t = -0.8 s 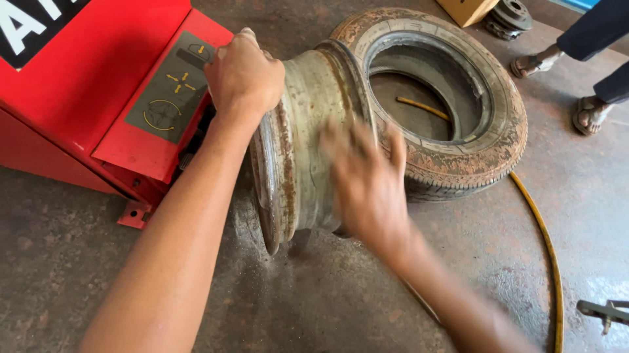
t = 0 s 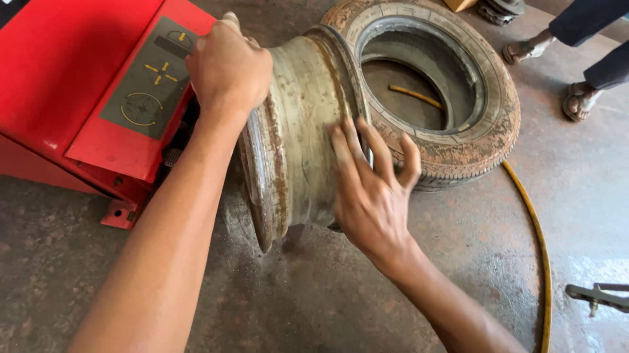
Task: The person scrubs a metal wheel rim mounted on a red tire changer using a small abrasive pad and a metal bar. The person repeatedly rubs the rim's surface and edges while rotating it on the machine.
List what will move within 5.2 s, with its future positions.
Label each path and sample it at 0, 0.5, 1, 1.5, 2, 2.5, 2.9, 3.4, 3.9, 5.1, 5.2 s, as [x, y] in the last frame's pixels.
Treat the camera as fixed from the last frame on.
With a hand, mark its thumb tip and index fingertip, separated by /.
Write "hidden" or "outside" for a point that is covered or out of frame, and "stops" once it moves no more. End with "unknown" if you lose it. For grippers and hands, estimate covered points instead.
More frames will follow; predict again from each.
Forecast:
rusty metal wheel rim: [303, 137] [304, 133] [298, 137] [305, 135] [305, 160] [307, 153] [302, 150] [305, 153] [302, 160] [296, 146] [294, 144]
small brown abrasive pad: hidden [324, 73] [367, 122] [410, 171] [360, 145] [325, 75] [309, 62] [328, 106] [331, 122] [308, 122] [315, 111]
left hand: [247, 42]/[238, 34] [247, 37]/[236, 29] [241, 39]/[230, 30] [278, 171]/[269, 171] [268, 116]/[246, 121] [258, 82]/[229, 43] [258, 89]/[227, 45] [253, 78]/[224, 39] [250, 80]/[229, 46] [241, 51]/[236, 39] [242, 53]/[235, 40]
right hand: [348, 160]/[339, 123] [345, 103]/[333, 76] [337, 138]/[327, 105] [416, 196]/[415, 164] [370, 170]/[375, 148] [336, 92]/[342, 90] [313, 70]/[325, 72] [329, 121]/[337, 105] [335, 143]/[339, 125] [316, 151]/[321, 119] [316, 150]/[323, 119]

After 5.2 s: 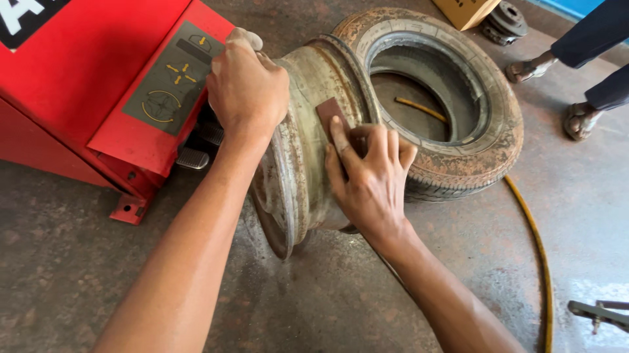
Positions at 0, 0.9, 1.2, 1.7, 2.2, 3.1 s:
small brown abrasive pad: [331, 116] [345, 107] [340, 85] [329, 102] [315, 64] [346, 90]
left hand: [262, 56]/[256, 44] [266, 58]/[259, 47] [265, 57]/[258, 47] [263, 67]/[259, 59] [262, 64]/[258, 56] [267, 52]/[259, 40]
right hand: [330, 154]/[339, 124] [338, 148]/[348, 105] [340, 124]/[347, 85] [330, 129]/[331, 95] [325, 93]/[327, 62] [346, 122]/[342, 75]

